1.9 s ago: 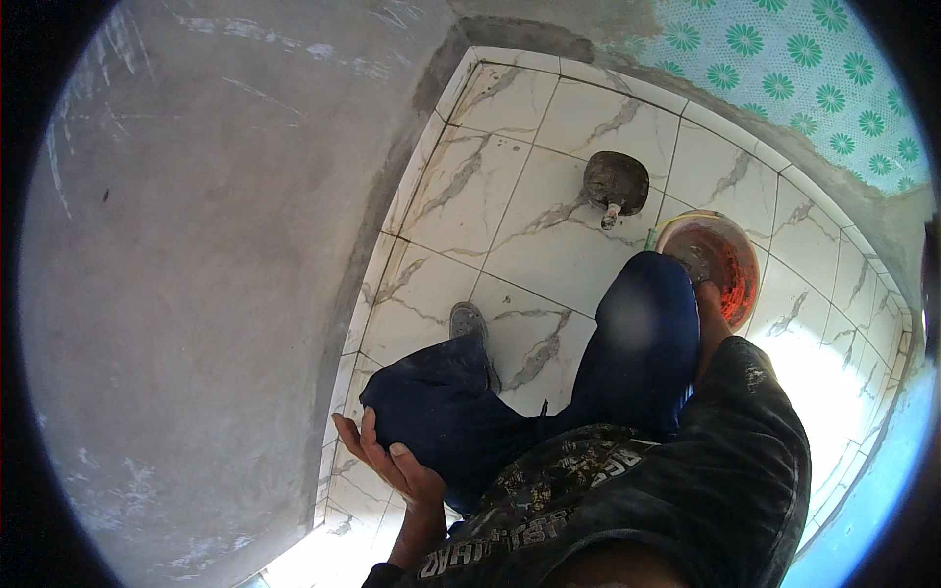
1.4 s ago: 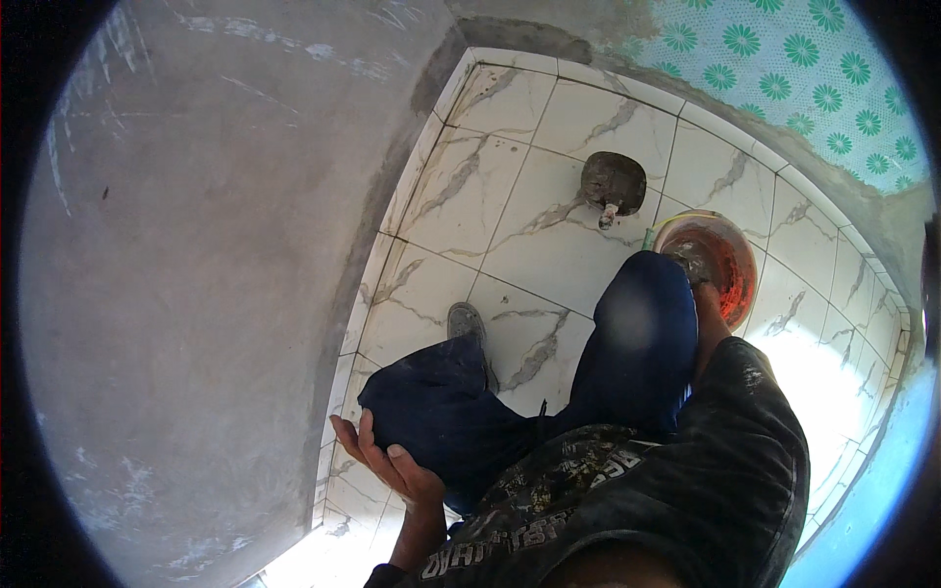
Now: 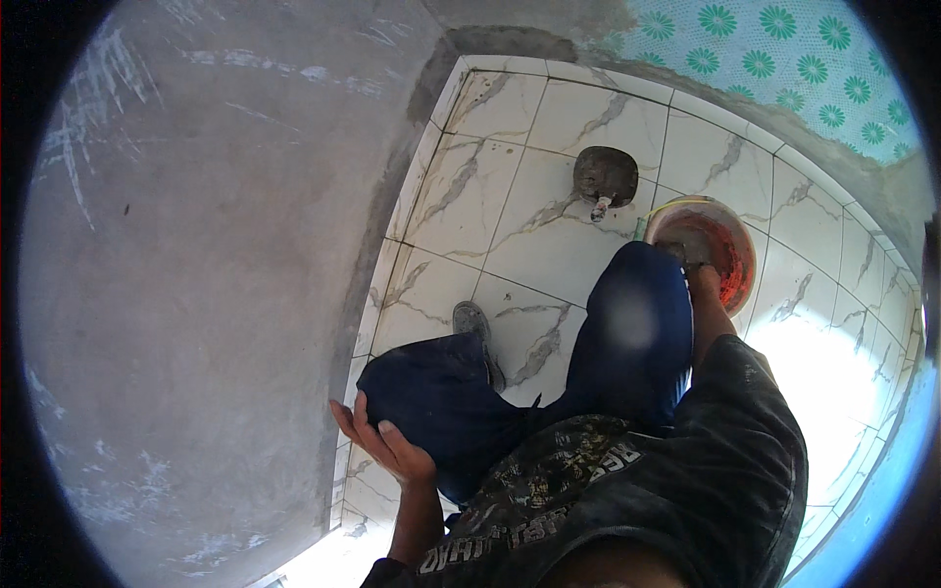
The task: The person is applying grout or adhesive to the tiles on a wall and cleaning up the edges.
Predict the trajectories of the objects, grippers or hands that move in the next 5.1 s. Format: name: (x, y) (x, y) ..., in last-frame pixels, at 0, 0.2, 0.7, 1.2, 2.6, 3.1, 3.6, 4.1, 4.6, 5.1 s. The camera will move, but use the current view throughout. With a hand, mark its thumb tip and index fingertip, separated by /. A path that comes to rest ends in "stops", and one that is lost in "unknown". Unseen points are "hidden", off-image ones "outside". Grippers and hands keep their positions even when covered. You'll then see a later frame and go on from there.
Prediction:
dark grout bowl: (606, 175) (606, 175) (606, 175) (606, 175) (606, 175) (606, 175) (632, 168) (640, 201) (643, 221) (643, 221)
black rubber grout spreader: hidden hidden hidden (763, 326) (733, 347) (723, 311) (731, 321) (745, 332) (755, 347) (752, 326)
left hand: (385, 419)/(366, 389) (373, 367)/(367, 336) (370, 178)/(379, 167) (531, 95)/(526, 86) (561, 119)/(565, 121) (606, 133)/(611, 144) (605, 150)/(615, 154) (604, 191)/(618, 189) (567, 222)/(599, 228) (577, 177)/(592, 181)
right hand: (712, 264)/(717, 269) (736, 259)/(740, 262) (734, 254)/(735, 252) (759, 325)/(758, 329) (726, 331)/(730, 340) (717, 299)/(729, 310) (725, 307)/(740, 321) (737, 321)/(753, 329) (752, 339)/(766, 339) (745, 324)/(752, 325)

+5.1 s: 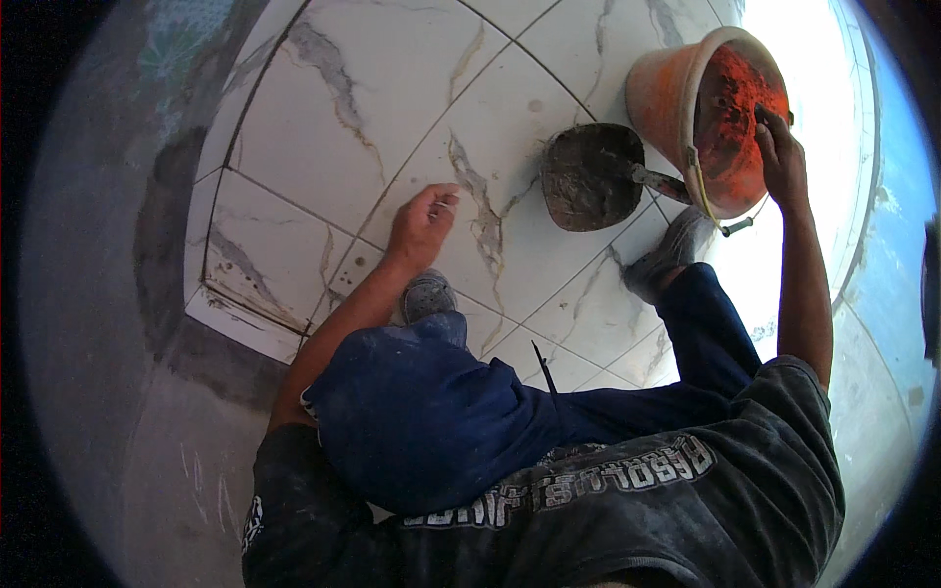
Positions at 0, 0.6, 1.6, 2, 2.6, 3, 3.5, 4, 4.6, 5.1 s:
metal putty knife: (640, 175) (640, 175) (640, 175) (640, 175) (640, 175) (640, 175) (612, 159) (627, 146) (620, 169) (609, 170)
black rubber grout spreader: (765, 121) (783, 161) (741, 98) (725, 79) (748, 208) (578, 315) (505, 304) (502, 289) (481, 289) (478, 283)
left hand: (452, 217)/(459, 191) (395, 171)/(395, 151) (327, 320)/(316, 292) (411, 337)/(400, 299) (552, 367)/(562, 336) (593, 350)/(570, 291) (512, 320)/(511, 294) (506, 310)/(507, 279) (487, 306)/(484, 275) (481, 299)/(480, 270)
right hand: (762, 130)/(758, 113) (776, 165)/(780, 148) (702, 119)/(693, 107) (724, 93)/(721, 76) (732, 234)/(725, 199) (589, 325)/(594, 302) (630, 176)/(612, 158) (650, 157)/(624, 136) (638, 178)/(625, 165) (624, 171)/(615, 154)

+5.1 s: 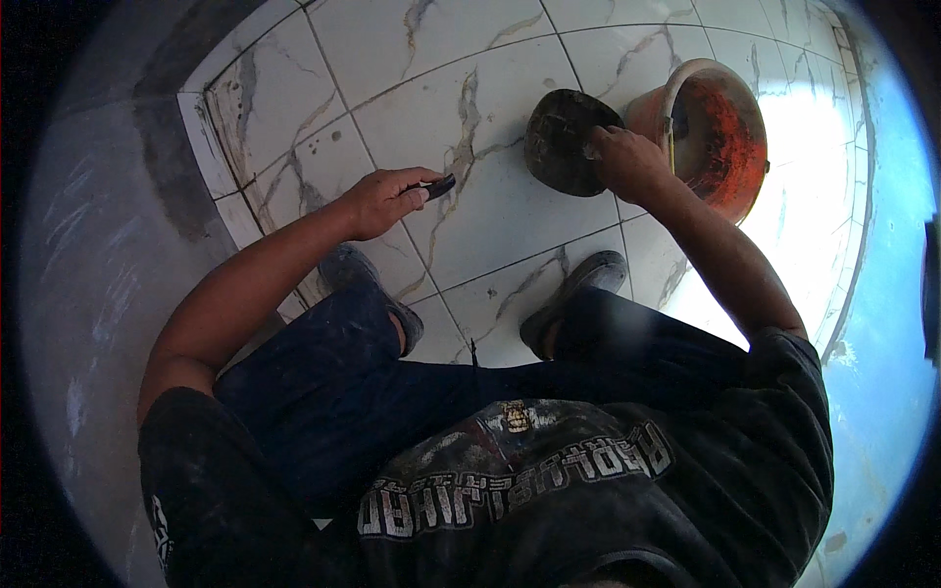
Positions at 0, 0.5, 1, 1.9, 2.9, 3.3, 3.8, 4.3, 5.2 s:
metal putty knife: (591, 150) (584, 153) (599, 145) (589, 153) (603, 155) (624, 149) (628, 148) (552, 127) (386, 116)
black rubber grout spreader: (431, 185) (429, 180) (429, 176) (427, 170) (429, 174) (429, 167) (431, 171) (374, 182) (336, 150)
left hand: (426, 196)/(438, 181) (425, 192)/(436, 176) (426, 187)/(437, 171) (424, 182)/(435, 167) (426, 185)/(436, 169) (420, 182)/(436, 164) (421, 184)/(432, 164) (366, 198)/(373, 179) (338, 158)/(334, 150)
right hand: (604, 156)/(601, 142) (598, 165)/(586, 140) (615, 153)/(603, 134) (601, 164)/(585, 141) (620, 167)/(602, 144) (645, 160)/(625, 138) (654, 158)/(639, 140) (611, 139)/(585, 119) (409, 129)/(410, 108)

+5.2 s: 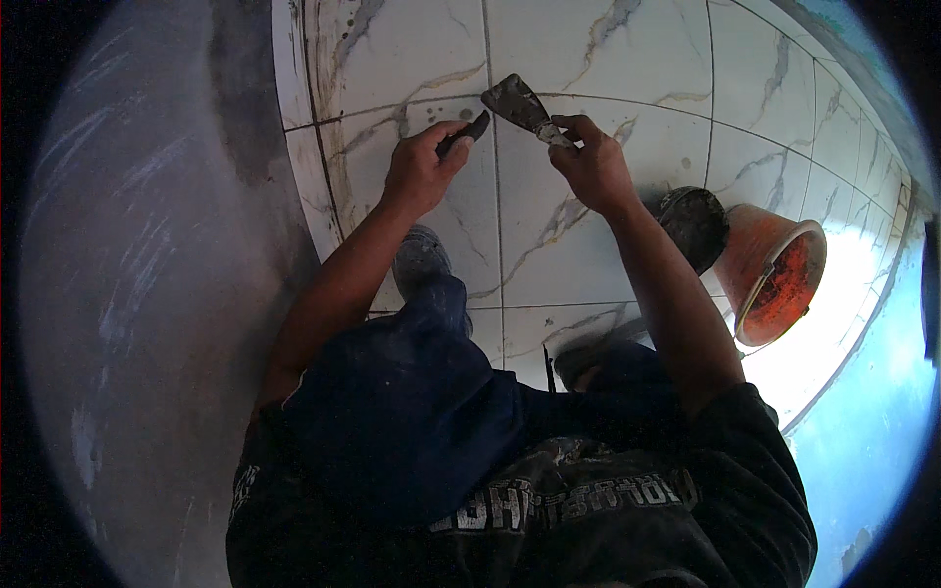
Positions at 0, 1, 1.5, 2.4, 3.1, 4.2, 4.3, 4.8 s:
metal putty knife: (540, 125) (537, 126) (538, 128) (537, 107) (553, 122) (561, 131) (585, 142) (828, 306)
black rubber grout spreader: (465, 132) (472, 127) (473, 100) (472, 79) (473, 67) (463, 93) (468, 94) (464, 74)
left hand: (468, 145)/(460, 130) (487, 131)/(475, 120) (479, 107)/(464, 98) (484, 90)/(474, 82) (472, 70)/(460, 65) (464, 90)/(454, 93) (463, 90)/(457, 94) (438, 57)/(453, 59)
right hand: (556, 150)/(560, 124) (556, 156)/(559, 129) (560, 159)/(559, 135) (557, 134)/(556, 106) (573, 151)/(573, 125) (583, 163)/(584, 134) (608, 175)/(607, 143) (822, 345)/(835, 311)

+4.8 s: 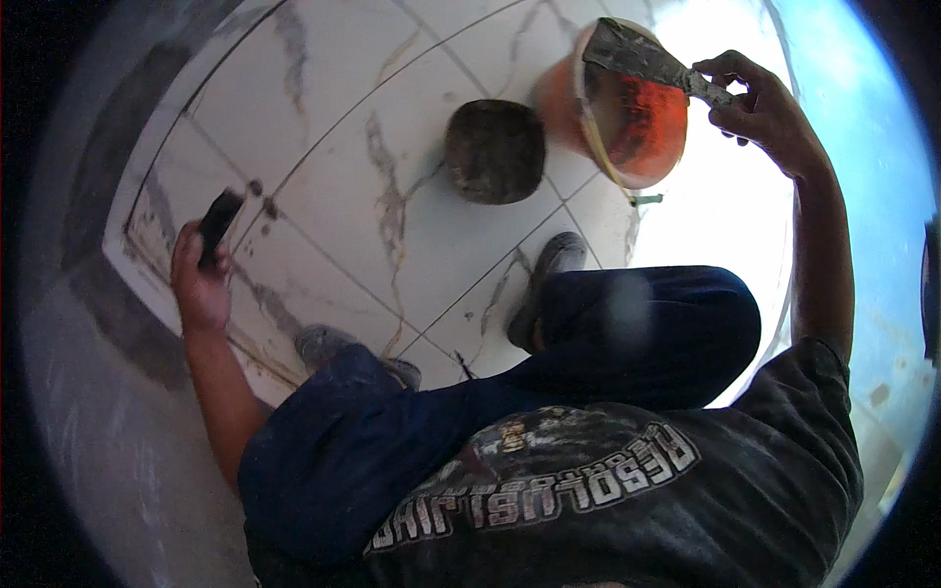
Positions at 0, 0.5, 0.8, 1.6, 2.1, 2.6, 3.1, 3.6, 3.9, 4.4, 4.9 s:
metal putty knife: (679, 76) (636, 142) (626, 127) (607, 121) (601, 121) (661, 141) (666, 139) (675, 135) (659, 122) (643, 166) (653, 166)
black rubber grout spreader: (219, 223) (252, 163) (294, 153) (312, 206) (278, 224) (270, 235) (275, 239) (277, 231) (355, 162) (649, 151) (642, 136)
left hand: (193, 234)/(208, 220) (216, 187)/(233, 158) (258, 178)/(267, 144) (286, 232)/(292, 199) (257, 249)/(263, 221) (250, 258)/(255, 233) (254, 256)/(262, 233) (256, 248)/(263, 227) (346, 177)/(353, 148) (648, 164)/(636, 141) (646, 139)/(633, 119)
right hand: (709, 118)/(695, 73) (663, 146)/(657, 133) (646, 125)/(636, 111) (599, 84)/(596, 74) (604, 117)/(603, 110) (670, 145)/(667, 139) (669, 137)/(665, 143) (682, 135)/(682, 140) (682, 143)/(668, 126) (665, 180)/(646, 159) (673, 182)/(655, 160)

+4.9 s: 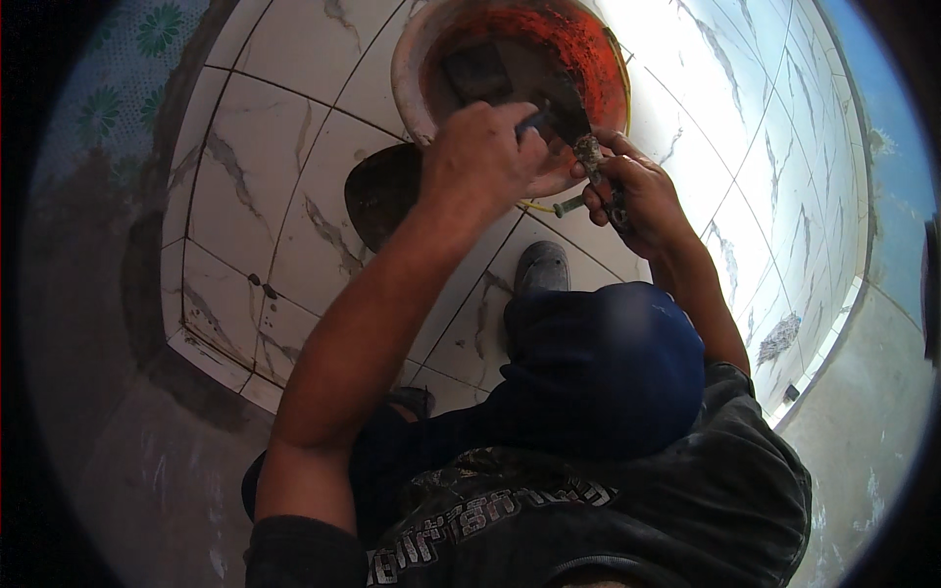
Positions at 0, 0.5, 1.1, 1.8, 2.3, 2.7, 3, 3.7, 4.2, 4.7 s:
metal putty knife: (585, 144) (578, 159) (566, 146) (581, 147) (565, 116) (551, 82) (553, 99) (540, 74) stops
black rubber grout spreader: (532, 122) (559, 123) (530, 118) (534, 124) hidden hidden hidden hidden hidden hidden
left hand: (530, 127)/(518, 103) (545, 126)/(536, 102) (525, 132)/(516, 111) (526, 128)/(514, 113) (477, 119)/(476, 116) (470, 134)/(469, 125) (477, 137)/(474, 136) (489, 88)/(491, 88) (449, 106)/(461, 76) (308, 374)/(311, 351)
right hand: (602, 163)/(582, 137) (594, 166)/(573, 152) (596, 182)/(585, 143) (607, 174)/(594, 140) (599, 129)/(581, 110) (583, 98)/(567, 89) (582, 106)/(574, 99) (523, 141)/(524, 132) (524, 132)/(519, 117) (544, 117)/(543, 107)

